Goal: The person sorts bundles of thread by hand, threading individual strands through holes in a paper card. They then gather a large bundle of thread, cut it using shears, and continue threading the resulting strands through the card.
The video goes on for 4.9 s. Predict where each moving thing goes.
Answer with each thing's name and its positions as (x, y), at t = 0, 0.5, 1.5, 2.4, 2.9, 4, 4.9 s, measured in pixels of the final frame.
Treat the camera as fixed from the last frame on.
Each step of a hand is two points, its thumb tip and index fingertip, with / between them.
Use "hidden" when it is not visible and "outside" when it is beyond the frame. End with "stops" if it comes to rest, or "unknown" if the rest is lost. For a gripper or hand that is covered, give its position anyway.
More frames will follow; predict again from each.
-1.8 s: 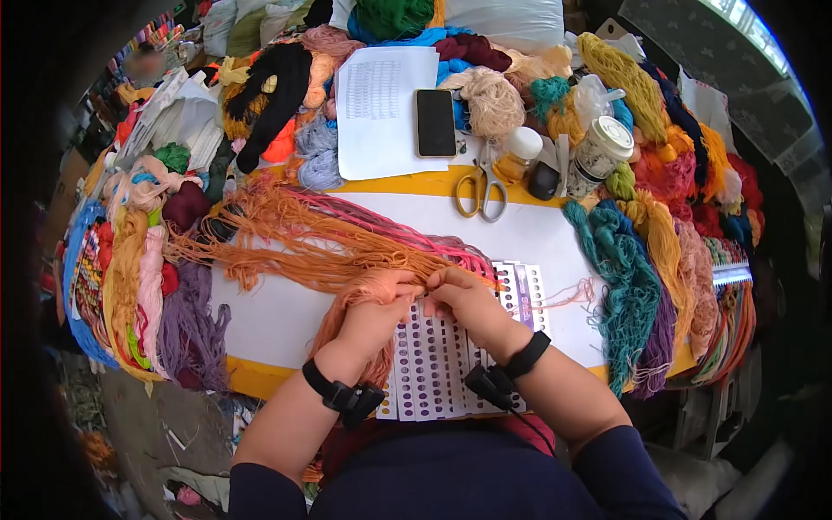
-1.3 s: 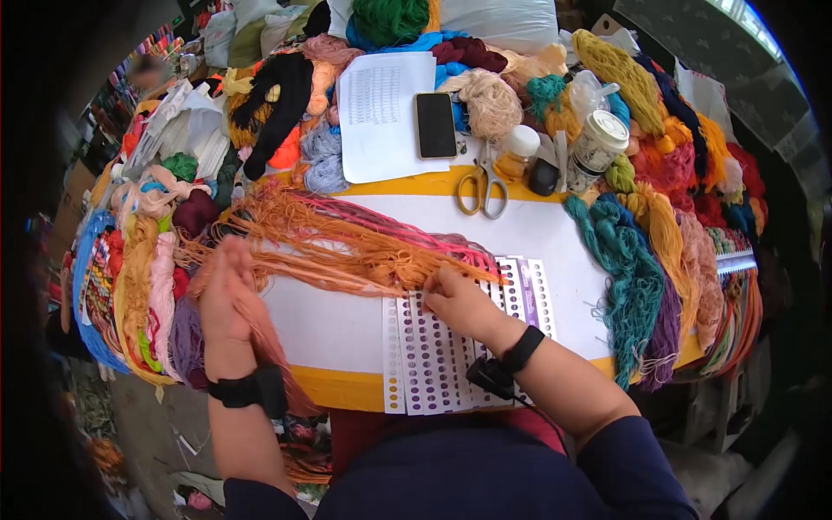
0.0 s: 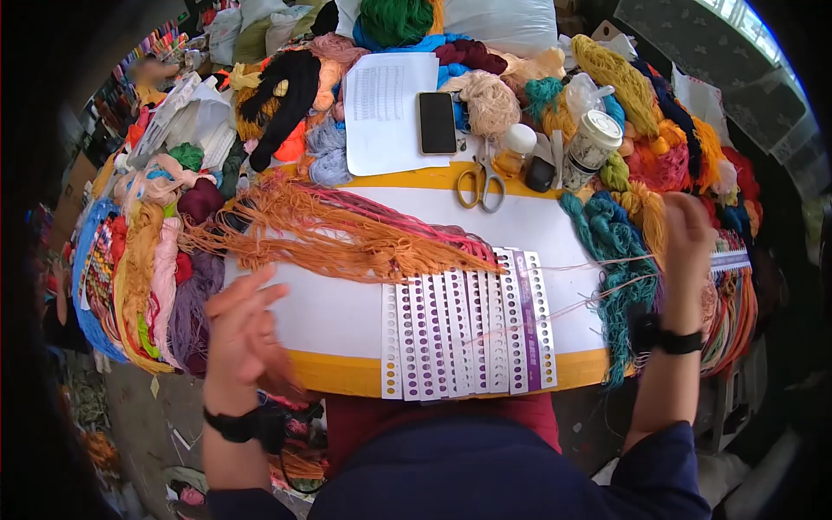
peach thread bundle: (264, 351) (382, 277) (400, 274) (351, 326) (355, 334) (395, 287) (412, 261)
left hand: (255, 299)/(267, 274) (415, 272)/(421, 273) (442, 282)/(442, 262) (388, 342)/(399, 304) (392, 348)/(403, 316) (425, 275)/(432, 277) (451, 268)/(452, 254)
right hand: (667, 206)/(666, 197) (443, 277)/(444, 289) (453, 273)/(447, 270) (388, 336)/(384, 331) (412, 337)/(403, 336) (456, 281)/(459, 292) (469, 271)/(464, 272)

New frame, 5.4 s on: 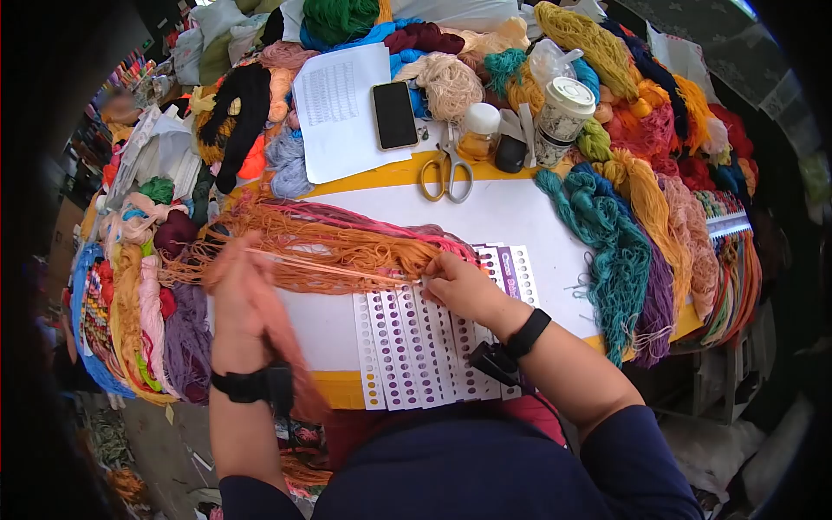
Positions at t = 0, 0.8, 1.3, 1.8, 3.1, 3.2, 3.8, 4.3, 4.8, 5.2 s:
peach thread bundle: (266, 305) (332, 343) (341, 345) (295, 378) (384, 269) (376, 269) (347, 303) (189, 324) (201, 294) (292, 326)
stack of perforated paper cards: (439, 335) (453, 364) (453, 364) (453, 364) (460, 332) (458, 331) (446, 335) (483, 366) (490, 368) (473, 402)
left hand: (243, 250)/(252, 237) (372, 357)/(382, 315) (380, 355)/(393, 322) (281, 335)/(291, 297) (423, 288)/(425, 278) (420, 276)/(419, 261) (356, 252)/(359, 237) (164, 257)/(183, 243) unknown
right hand: (430, 281)/(431, 277) (377, 347)/(372, 347) (389, 345)/(384, 345) (631, 258)/(615, 258) (443, 275)/(447, 286) (449, 275)/(449, 282) (446, 279)/(446, 277) (428, 283)/(436, 277) (426, 283)/(431, 268) (463, 354)/(465, 298)

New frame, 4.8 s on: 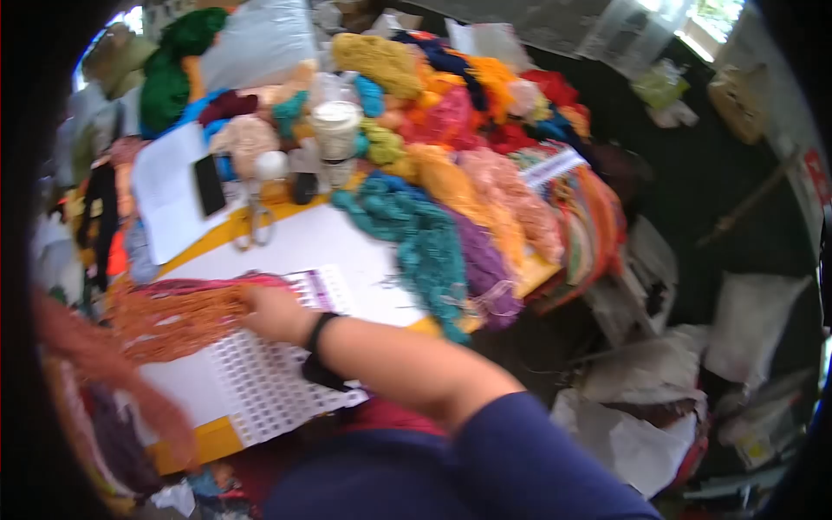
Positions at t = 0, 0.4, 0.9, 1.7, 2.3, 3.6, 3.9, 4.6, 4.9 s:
peach thread bundle: (91, 357) (150, 372) (162, 364) (167, 372) (159, 385) (181, 334) (177, 331) (178, 356) (170, 345)
stack of perforated paper cards: (279, 364) (217, 371) (217, 371) (217, 371) (217, 371) (289, 359) (287, 359) (284, 363) (273, 360)
right hand: (244, 318)/(248, 305) (295, 371)/(282, 322) (216, 353)/(213, 352) (226, 356)/(221, 360) (427, 175)/(433, 193) (264, 307)/(272, 319) (271, 304)/(274, 308) (273, 314)/(271, 308) (258, 317)/(258, 315)

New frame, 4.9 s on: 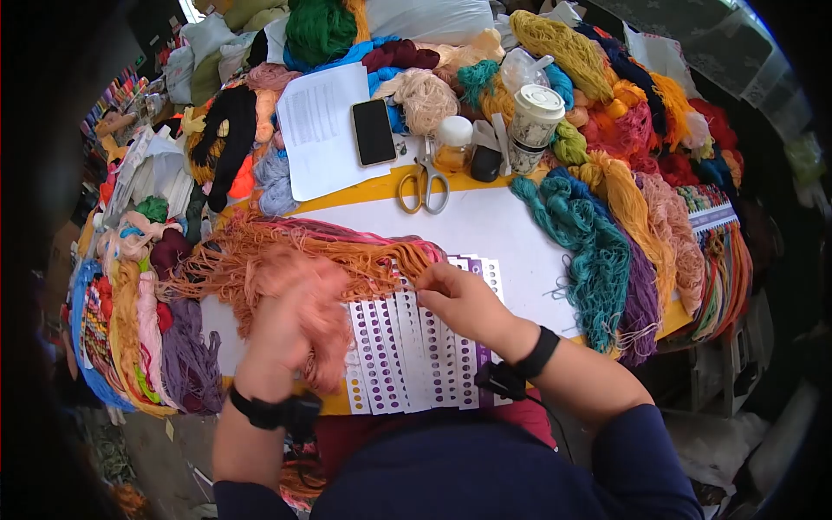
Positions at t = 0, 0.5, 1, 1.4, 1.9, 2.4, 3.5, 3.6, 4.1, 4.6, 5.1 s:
peach thread bundle: (309, 305) (317, 327) (297, 336) (295, 311) (324, 295) (329, 286) (314, 295) (318, 293) (319, 309) (336, 338) (329, 348)
stack of perforated paper cards: (422, 343) (428, 342) (428, 342) (428, 342) (447, 342) (453, 343) (444, 341) (441, 341) (447, 380) stops
left hand: (317, 279)/(324, 264) (377, 343)/(392, 304) (243, 307)/(243, 277) (359, 285)/(377, 274) (426, 276)/(431, 278) (433, 285)/(437, 280) (398, 265)/(403, 254) (362, 250)/(363, 242) (362, 318)/(372, 292) (398, 357)/(410, 315) (347, 339)/(370, 313)
right hand: (424, 297)/(422, 294) (390, 335)/(383, 336) (673, 231)/(664, 228) (482, 291)/(478, 283) (449, 285)/(451, 299) (446, 284)/(447, 300) (449, 288)/(447, 284) (449, 289)/(448, 286) (420, 310)/(416, 300) (408, 333)/(403, 341) (535, 302)/(528, 318)

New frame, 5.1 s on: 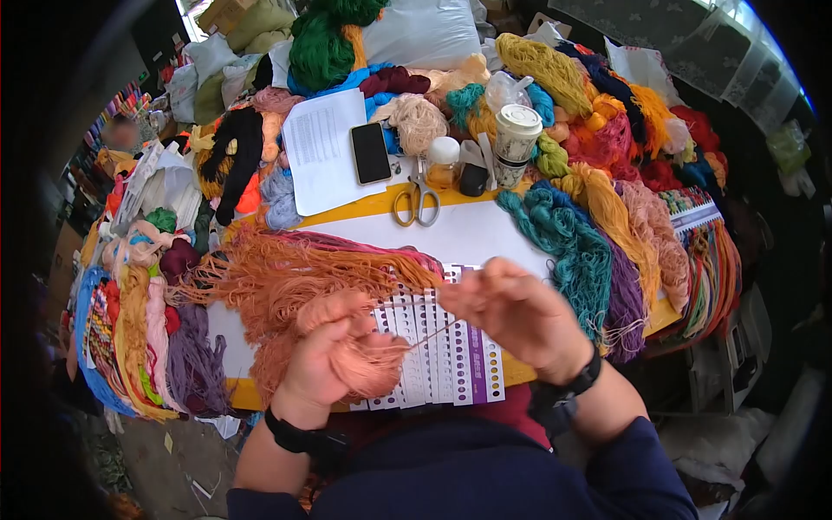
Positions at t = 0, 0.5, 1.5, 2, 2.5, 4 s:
peach thread bundle: (331, 331) (333, 320) (295, 307) (332, 290) (340, 293) (353, 320)
stack of perforated paper cards: (432, 343) (432, 343) (432, 343) (442, 328) (451, 333) (451, 353)
left hand: (347, 323)/(367, 302) (401, 330)/(417, 323) (340, 274)/(349, 272) (428, 281)/(435, 281) (436, 295)/(437, 291) (400, 330)/(412, 297)
right hand: (504, 279)/(498, 293) (426, 326)/(422, 326) (496, 278)/(494, 271) (450, 288)/(456, 303) (451, 291)/(453, 301) (408, 319)/(402, 324)

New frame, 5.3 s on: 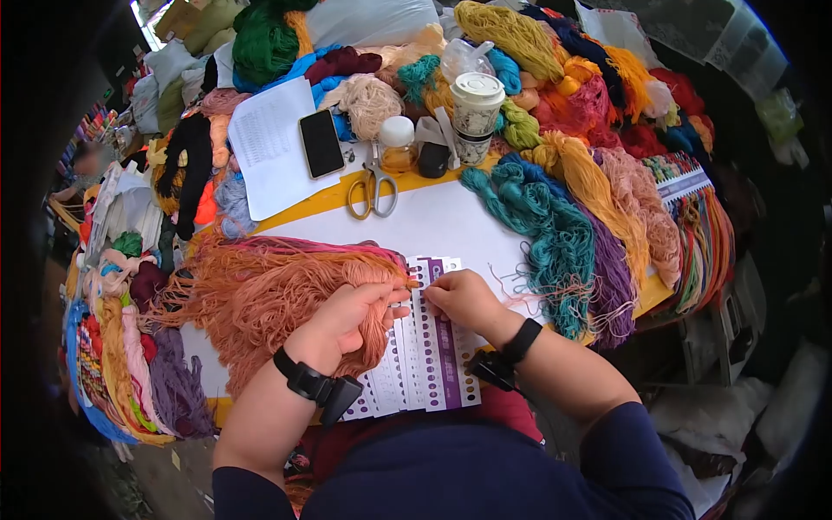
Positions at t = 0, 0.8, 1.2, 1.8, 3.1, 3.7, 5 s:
peach thread bundle: (296, 312) (310, 300) (311, 297) (301, 301) (285, 290) (273, 311) outside
stack of perforated paper cards: (416, 346) (425, 345) (419, 343) (408, 344) (395, 347) (396, 348) (280, 466)
left hand: (391, 284)/(403, 283) (415, 289)/(418, 288) (410, 277)/(412, 269) (347, 252)/(350, 244) (370, 275)/(366, 278) (241, 233)/(246, 237) outside
right hand: (430, 292)/(432, 304) (431, 287)/(430, 300) (434, 287)/(434, 287) (432, 289)/(433, 290) (423, 304)/(426, 292) (423, 303)/(426, 288) outside

